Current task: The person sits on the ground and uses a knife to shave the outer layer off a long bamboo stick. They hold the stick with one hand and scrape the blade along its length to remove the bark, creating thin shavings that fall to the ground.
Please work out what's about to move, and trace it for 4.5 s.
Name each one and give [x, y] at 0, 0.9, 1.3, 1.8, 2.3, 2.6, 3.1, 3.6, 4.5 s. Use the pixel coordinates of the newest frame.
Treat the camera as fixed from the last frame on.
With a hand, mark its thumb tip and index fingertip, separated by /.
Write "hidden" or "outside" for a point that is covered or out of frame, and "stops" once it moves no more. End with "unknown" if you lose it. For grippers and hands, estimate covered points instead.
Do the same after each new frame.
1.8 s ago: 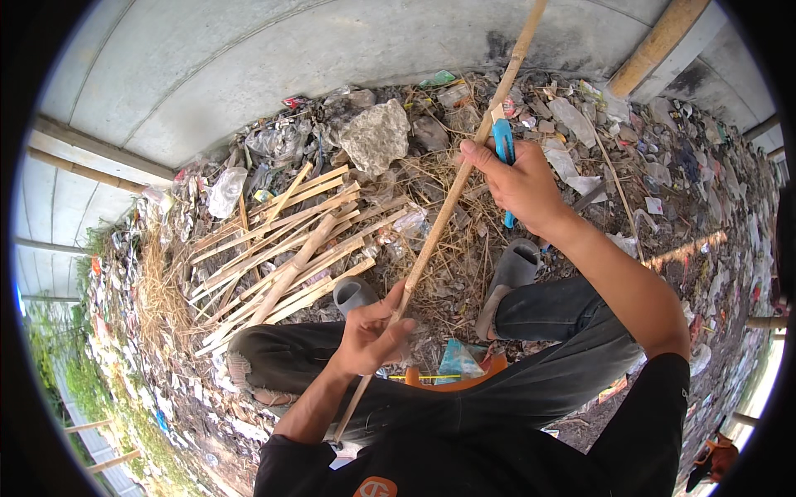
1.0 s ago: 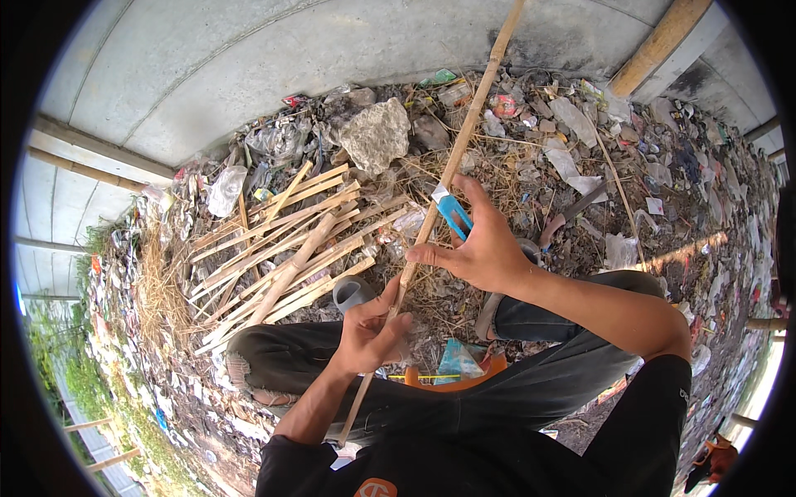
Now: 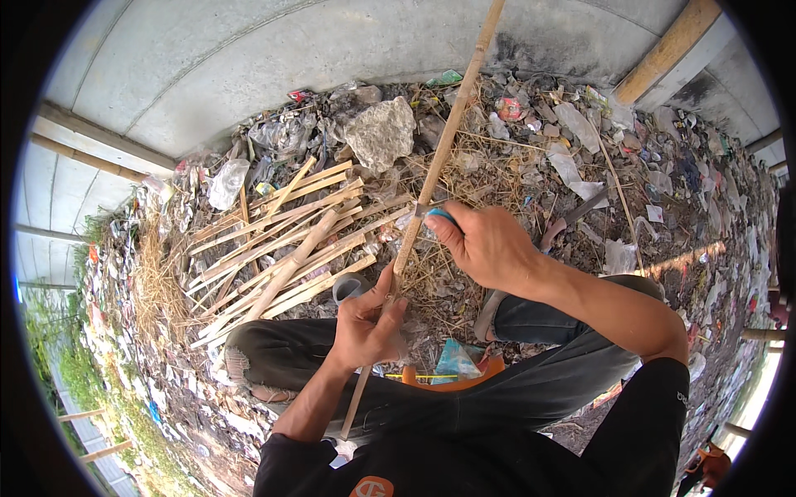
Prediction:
long thin bamboo strip: [420, 209] [421, 209] [440, 210] [438, 211] [429, 211] [456, 212] [423, 205] [419, 205] [418, 211]
blue utility knife: [444, 219] [427, 262] [505, 127] [508, 118] [482, 144] [548, 96] [465, 157] [424, 267] [454, 226]
left hand: [400, 310]/[393, 269] [403, 302]/[397, 264] [405, 314]/[402, 274] [402, 317]/[398, 278] [399, 318]/[396, 277] [403, 327]/[405, 284] [397, 312]/[393, 270] [397, 305]/[390, 264] [405, 298]/[391, 255]
right hand: [432, 219]/[447, 221] [422, 248]/[445, 255] [487, 131]/[502, 159] [490, 120]/[505, 149] [476, 141]/[488, 162] [533, 88]/[540, 123] [452, 170]/[465, 188] [409, 270]/[434, 276] [435, 253]/[454, 254]

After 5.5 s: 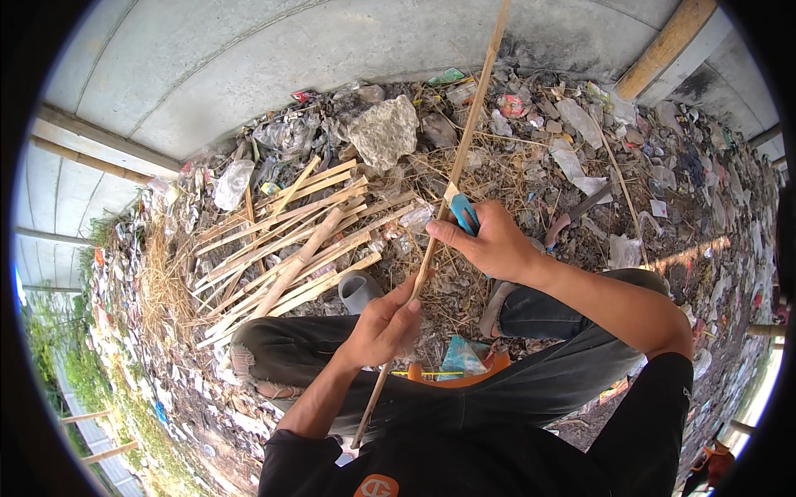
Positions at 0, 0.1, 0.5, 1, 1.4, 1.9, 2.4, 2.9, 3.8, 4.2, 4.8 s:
long thin bamboo strip: [443, 212] [441, 213] [431, 212] [424, 213] [441, 211] [427, 205] [428, 208] [439, 209] [466, 220] [460, 225] [435, 216]
blue utility knife: [464, 214] [461, 220] [454, 228] [430, 266] [503, 144] [435, 242] [624, 96] [449, 237] [569, 102] [508, 135] [436, 263]
left hand: [416, 303]/[426, 269] [416, 302]/[428, 271] [406, 291]/[425, 276] [404, 284]/[413, 294] [407, 301]/[414, 313] [401, 286]/[403, 293] [388, 315]/[392, 323] [397, 306]/[398, 312] [403, 323]/[407, 321] [415, 322]/[421, 308] [411, 297]/[411, 265]
right hand: [430, 235]/[456, 247] [426, 245]/[461, 250] [427, 247]/[454, 249] [423, 278]/[454, 271] [494, 147]/[517, 175] [425, 249]/[461, 249] [615, 87]/[619, 123] [441, 243]/[470, 247] [561, 100]/[566, 125] [480, 148]/[490, 162] [432, 271]/[460, 263]

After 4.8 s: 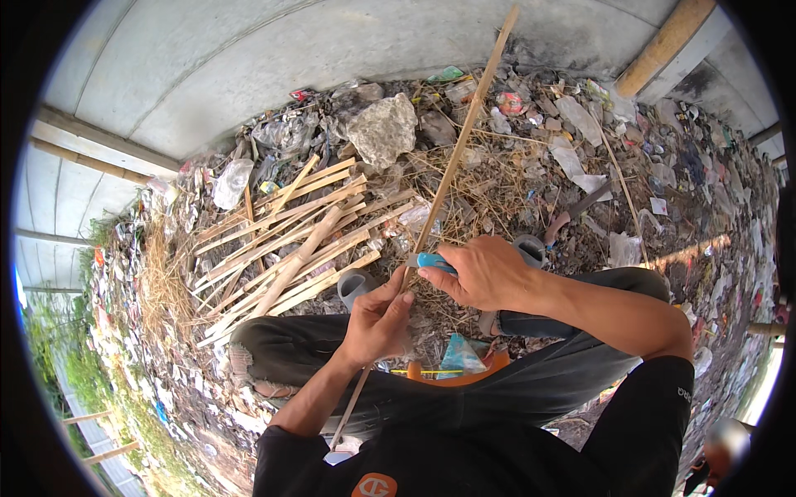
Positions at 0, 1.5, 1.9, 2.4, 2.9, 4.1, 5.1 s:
long thin bamboo strip: [433, 214] [457, 208] [450, 213] [446, 211] [451, 210] [433, 214] [477, 211]
blue utility knife: [434, 261] [589, 80] [484, 176] [459, 217] [485, 167] [478, 164] [556, 95]
left hand: [409, 296]/[409, 263] [410, 320]/[415, 286] [412, 315]/[411, 282] [414, 310]/[416, 276] [417, 315]/[416, 284] [401, 324]/[403, 291] [413, 327]/[417, 293]
right hand: [429, 269]/[458, 261] [574, 79]/[574, 110] [453, 192]/[463, 204] [431, 236]/[444, 241] [461, 177]/[473, 202] [468, 165]/[493, 186] [534, 94]/[543, 109]

